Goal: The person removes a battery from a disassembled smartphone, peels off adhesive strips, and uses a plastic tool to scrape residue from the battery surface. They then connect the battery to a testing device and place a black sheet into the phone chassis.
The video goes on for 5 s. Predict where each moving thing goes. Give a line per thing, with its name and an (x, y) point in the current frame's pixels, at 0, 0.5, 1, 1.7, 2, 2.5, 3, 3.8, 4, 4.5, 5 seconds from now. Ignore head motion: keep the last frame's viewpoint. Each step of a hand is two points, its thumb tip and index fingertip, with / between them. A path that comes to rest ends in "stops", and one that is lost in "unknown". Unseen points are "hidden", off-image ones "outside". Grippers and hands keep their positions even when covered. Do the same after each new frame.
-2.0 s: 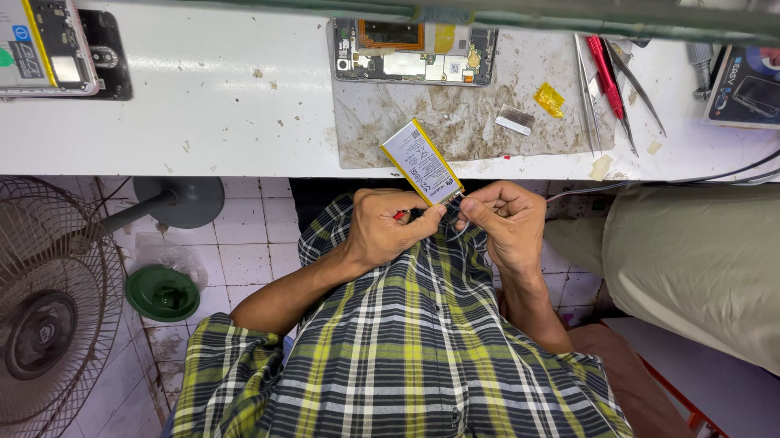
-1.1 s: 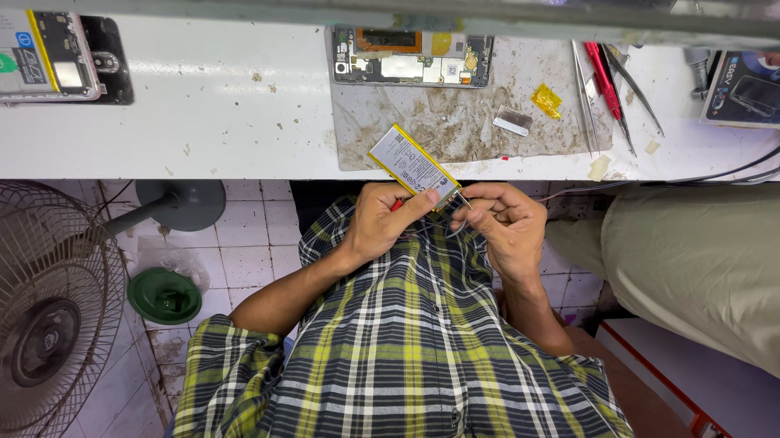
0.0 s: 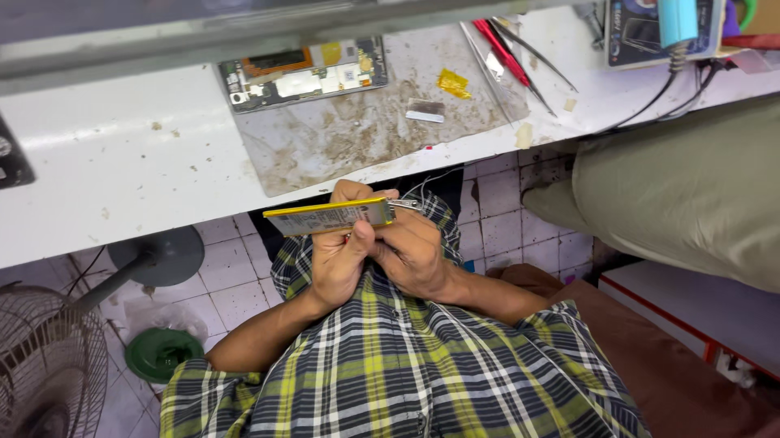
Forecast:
yellow-edged phone battery: (329, 217) (346, 220) (319, 193) (334, 205) (346, 183) (341, 156) (352, 164) (346, 159) (341, 158) (345, 166) (348, 171)
red alligator clip with wire: hidden (395, 236) (393, 199) hidden hidden hidden hidden (424, 176) stops
silver alligator clip with wire: (405, 204) (406, 184) (395, 181) (408, 199) (406, 200) (401, 196) stops
left hand: (363, 228)/(390, 207) (371, 216)/(376, 192) (362, 203)/(369, 193) (373, 212)/(375, 199) (379, 210)/(379, 196) (368, 193)/(370, 183) (375, 198)/(377, 184) (370, 191)/(375, 176) (368, 190)/(373, 176) (372, 192)/(374, 179) (375, 195)/(376, 182)
right hand: (359, 244)/(366, 229) (394, 236)/(400, 222) (398, 202)/(407, 189) (415, 208)/(415, 185) (409, 205)/(409, 190) (405, 204)/(409, 195) (402, 207)/(402, 202) (424, 181)/(423, 161) (419, 183)/(420, 161) (426, 175)/(423, 162) (423, 179)/(420, 167)

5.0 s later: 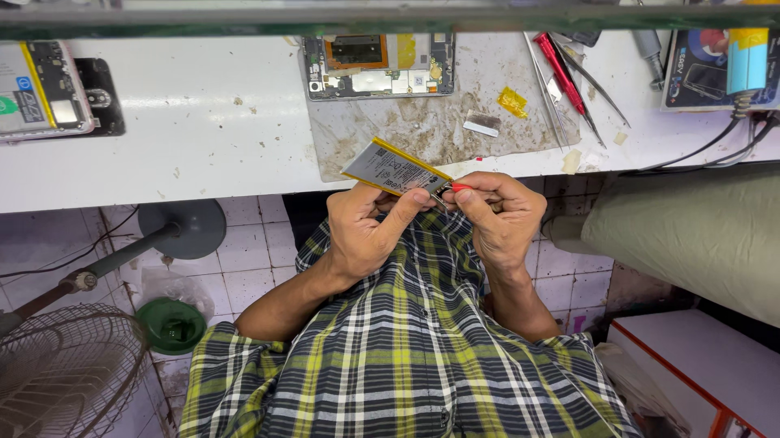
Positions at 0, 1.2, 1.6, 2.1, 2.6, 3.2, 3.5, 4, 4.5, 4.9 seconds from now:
yellow-edged phone battery: (396, 172) (452, 199) (571, 176) (712, 188) (670, 155) (661, 152) (665, 152) (682, 151) (688, 139) (687, 141)
red alligator clip with wire: (459, 187) hidden (572, 231) (675, 245) (653, 212) (640, 204) (651, 206) (656, 199) (661, 193) (665, 187)
silver alligator clip with wire: (440, 202) hidden (559, 225) (662, 238) (643, 205) (629, 199) (642, 202) (648, 196) (654, 189) (658, 183)
left hand: (419, 197)/(420, 186) (438, 237)/(436, 201) (416, 228)/(415, 173) (403, 201)/(398, 159) stops
right hand: (463, 190)/(462, 179) (475, 203)/(479, 198) (592, 185)/(591, 184) (733, 198)/(724, 196) (689, 158)/(687, 159) (674, 138)/(688, 149) (658, 160)/(682, 147) (664, 177)/(695, 159) (668, 150)/(699, 137) (685, 147)/(708, 139)

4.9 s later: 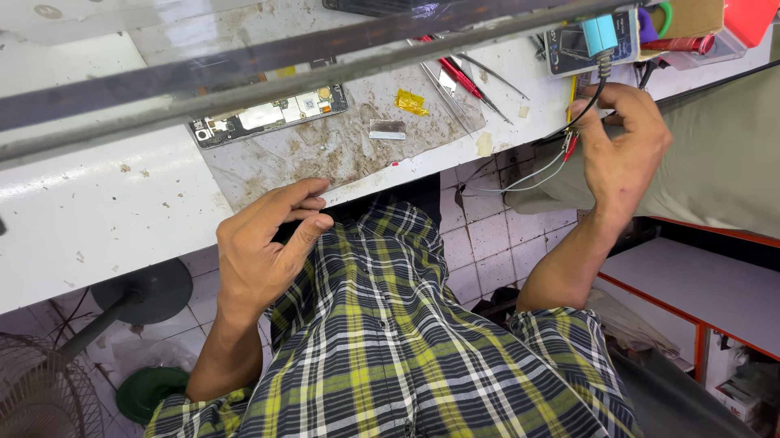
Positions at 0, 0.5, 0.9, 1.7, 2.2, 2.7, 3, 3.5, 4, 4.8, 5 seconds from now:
yellow-edged phone battery: (578, 100) (578, 84) stops
open smartphone chassis: (267, 111) (267, 111) (267, 111) (267, 111) (267, 111) (276, 132) (284, 135) (284, 135) (298, 128) (267, 132) (267, 132)
black sheet with orange border: (236, 105) (236, 105) (236, 105) (236, 105) (236, 105) (236, 105) (249, 141) (243, 167) (318, 185) (314, 208) (304, 216)
dark red tube: (678, 44) (657, 34) hidden hidden hidden hidden hidden hidden hidden hidden hidden
flat dark printed box: (590, 41) (590, 41) (600, 16) (594, 6) outside stops
left hand: (333, 218)/(321, 182) (330, 212)/(319, 178) (329, 211)/(318, 178) (334, 210)/(323, 175) (271, 149)/(211, 73) (308, 183)/(241, 108) (311, 170)/(285, 148) (286, 195)/(271, 183) (320, 196)/(248, 112) (338, 212)/(326, 199) (346, 219)/(331, 205)
right hand: (584, 103)/(601, 90) (601, 45)/(655, 27) (626, 39)/outside (590, 31)/(612, 4) (377, 107)/(379, 92) (323, 134)/(314, 114) (317, 133)/(305, 119) (297, 171)/(271, 116) (370, 162)/(369, 192) (373, 214)/(379, 183) (363, 208)/(368, 176)

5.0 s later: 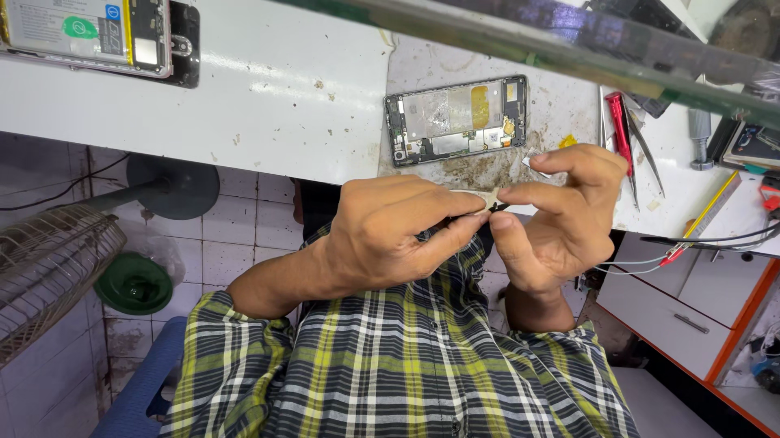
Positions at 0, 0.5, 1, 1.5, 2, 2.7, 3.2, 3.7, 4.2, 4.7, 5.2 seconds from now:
open smartphone chassis: (457, 120) (457, 120) (457, 120) (457, 120) (469, 125) (489, 138) (488, 136) (471, 124) (475, 134) (470, 141) (458, 133)
black sheet with orange border: (487, 207) (487, 233) (485, 235) (473, 185) (503, 43) (503, 43) (503, 43) (503, 43) (503, 43) hidden hidden
left hand: (483, 222)/(479, 205) (475, 226)/(477, 218) (472, 222)/(470, 221) (453, 196)/(451, 168) (436, 180)/(422, 99) (446, 182)/(445, 127) (445, 181)/(445, 123) (442, 179)/(432, 96) (436, 183)/(430, 97) (430, 184)/(438, 106) (427, 179)/(431, 91)
right hand: (495, 220)/(510, 196) (506, 216)/(496, 204) (500, 217)/(494, 210) (490, 183)/(513, 154) (481, 142)/(487, 126) (450, 169)/(448, 161) (445, 155)/(469, 149) (516, 114)/(556, 82) (519, 130)/(559, 105) (557, 136)/(568, 122) (536, 158)/(552, 158)

